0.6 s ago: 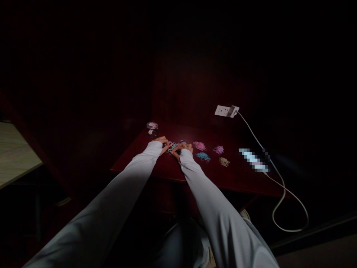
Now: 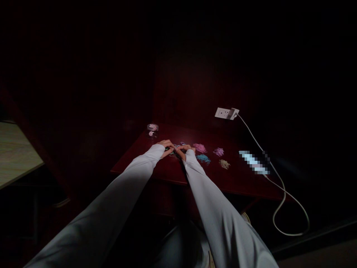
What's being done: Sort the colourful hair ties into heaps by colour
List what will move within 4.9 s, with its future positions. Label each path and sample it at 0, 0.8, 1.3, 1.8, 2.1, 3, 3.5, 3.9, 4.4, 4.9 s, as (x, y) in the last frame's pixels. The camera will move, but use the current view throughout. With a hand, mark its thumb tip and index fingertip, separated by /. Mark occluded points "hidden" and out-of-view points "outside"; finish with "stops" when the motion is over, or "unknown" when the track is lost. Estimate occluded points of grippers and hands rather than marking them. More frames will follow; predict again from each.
yellow hair tie: hidden hidden (177, 149) (182, 147) (206, 152) (228, 162) hidden hidden hidden hidden
left hand: (172, 148)/(174, 149) (172, 145)/(172, 152) (173, 144)/(171, 150) (173, 144)/(170, 149) (172, 146)/(171, 149) (166, 148)/(166, 149) (168, 151)/(167, 151) (168, 152)/(166, 153) (171, 149)/(167, 150) (171, 149)/(169, 150)

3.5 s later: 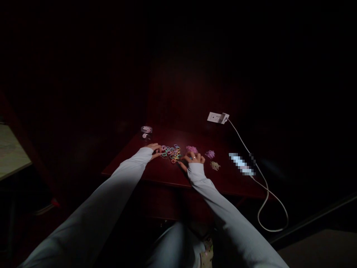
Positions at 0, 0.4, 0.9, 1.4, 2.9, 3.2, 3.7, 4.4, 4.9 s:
yellow hair tie: hidden hidden (168, 157) (167, 159) (217, 161) hidden hidden hidden hidden
left hand: (161, 153)/(160, 153) (161, 154)/(159, 155) (164, 151)/(160, 152) (164, 151)/(162, 152) (164, 153)/(162, 153) (164, 151)/(162, 153) (165, 148)/(165, 148) stops
right hand: (180, 161)/(181, 160) (169, 158)/(171, 158) (168, 158)/(170, 157) (169, 157)/(171, 159) (218, 159)/(218, 162) (192, 157)/(192, 158) (168, 154)/(169, 151) stops

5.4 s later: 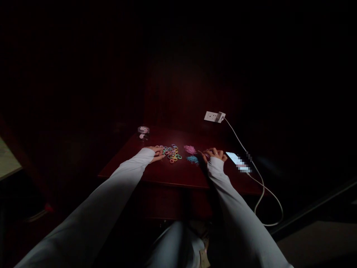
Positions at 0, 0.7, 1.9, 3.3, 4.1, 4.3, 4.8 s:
yellow hair tie: (200, 152) (215, 163) hidden hidden hidden hidden hidden
yellow hair tie: hidden hidden hidden (166, 153) (217, 162) (216, 162) (213, 163)
left hand: (164, 156)/(159, 157) (162, 158)/(157, 159) (162, 155)/(160, 157) (167, 148)/(163, 153) (162, 153)/(162, 153) stops
right hand: (203, 154)/(203, 154) (217, 162)/(217, 162) (176, 158)/(174, 154) (165, 153)/(165, 152) (218, 161)/(217, 164) (217, 161)/(217, 164) (217, 161)/(216, 159)

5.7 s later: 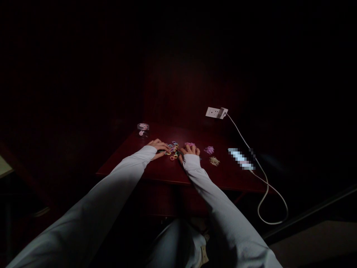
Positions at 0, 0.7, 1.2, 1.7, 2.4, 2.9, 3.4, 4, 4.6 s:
left hand: (165, 152)/(169, 151) (166, 152)/(169, 151) (165, 147)/(165, 147) (161, 146)/(164, 145) (162, 147)/(164, 146) (163, 147)/(165, 147) (164, 149)/(165, 148) (164, 147)/(166, 145) (169, 149)/(169, 150)
right hand: (180, 154)/(178, 149) (177, 154)/(175, 151) (176, 154)/(175, 152) (174, 150)/(172, 147) (171, 147)/(168, 146) (169, 147)/(168, 148) (171, 146)/(172, 148) (171, 144)/(171, 145) (174, 150)/(173, 151)

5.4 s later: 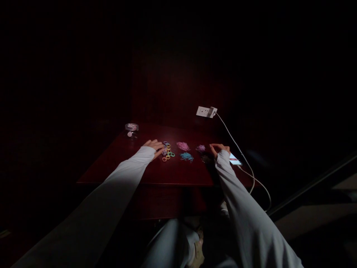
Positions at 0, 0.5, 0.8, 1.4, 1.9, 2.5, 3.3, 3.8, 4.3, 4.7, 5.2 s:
yellow hair tie: (210, 145) (208, 157) hidden hidden hidden hidden hidden hidden hidden hidden hidden
yellow hair tie: hidden hidden hidden (164, 150) (190, 145) (209, 158) hidden hidden hidden hidden hidden
left hand: (164, 148)/(163, 150) (163, 148)/(163, 150) (164, 148)/(163, 150) (163, 147)/(162, 150) (163, 146)/(162, 149) (161, 145)/(159, 148) (159, 151)/(159, 149) (161, 152)/(158, 152) (160, 152)/(159, 152) (161, 147)/(159, 148) (152, 144)/(151, 145)
right hand: (210, 143)/(210, 146) (208, 156)/(208, 157) (203, 148)/(201, 149) (165, 150)/(166, 151) (192, 144)/(192, 147) (212, 156)/(212, 160) (166, 145)/(164, 143) (165, 147)/(166, 146) (163, 149)/(162, 148) (164, 149)/(163, 148) (166, 147)/(166, 148)

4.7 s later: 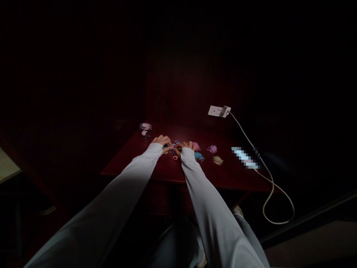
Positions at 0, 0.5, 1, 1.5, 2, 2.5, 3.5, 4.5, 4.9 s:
left hand: (172, 146)/(170, 147) (164, 143)/(162, 144) (170, 150)/(169, 148) (170, 151)/(169, 149) (169, 150)/(169, 149) (170, 149)/(170, 149) (169, 145)/(168, 147) (170, 148)/(168, 149) (171, 151)/(170, 149)

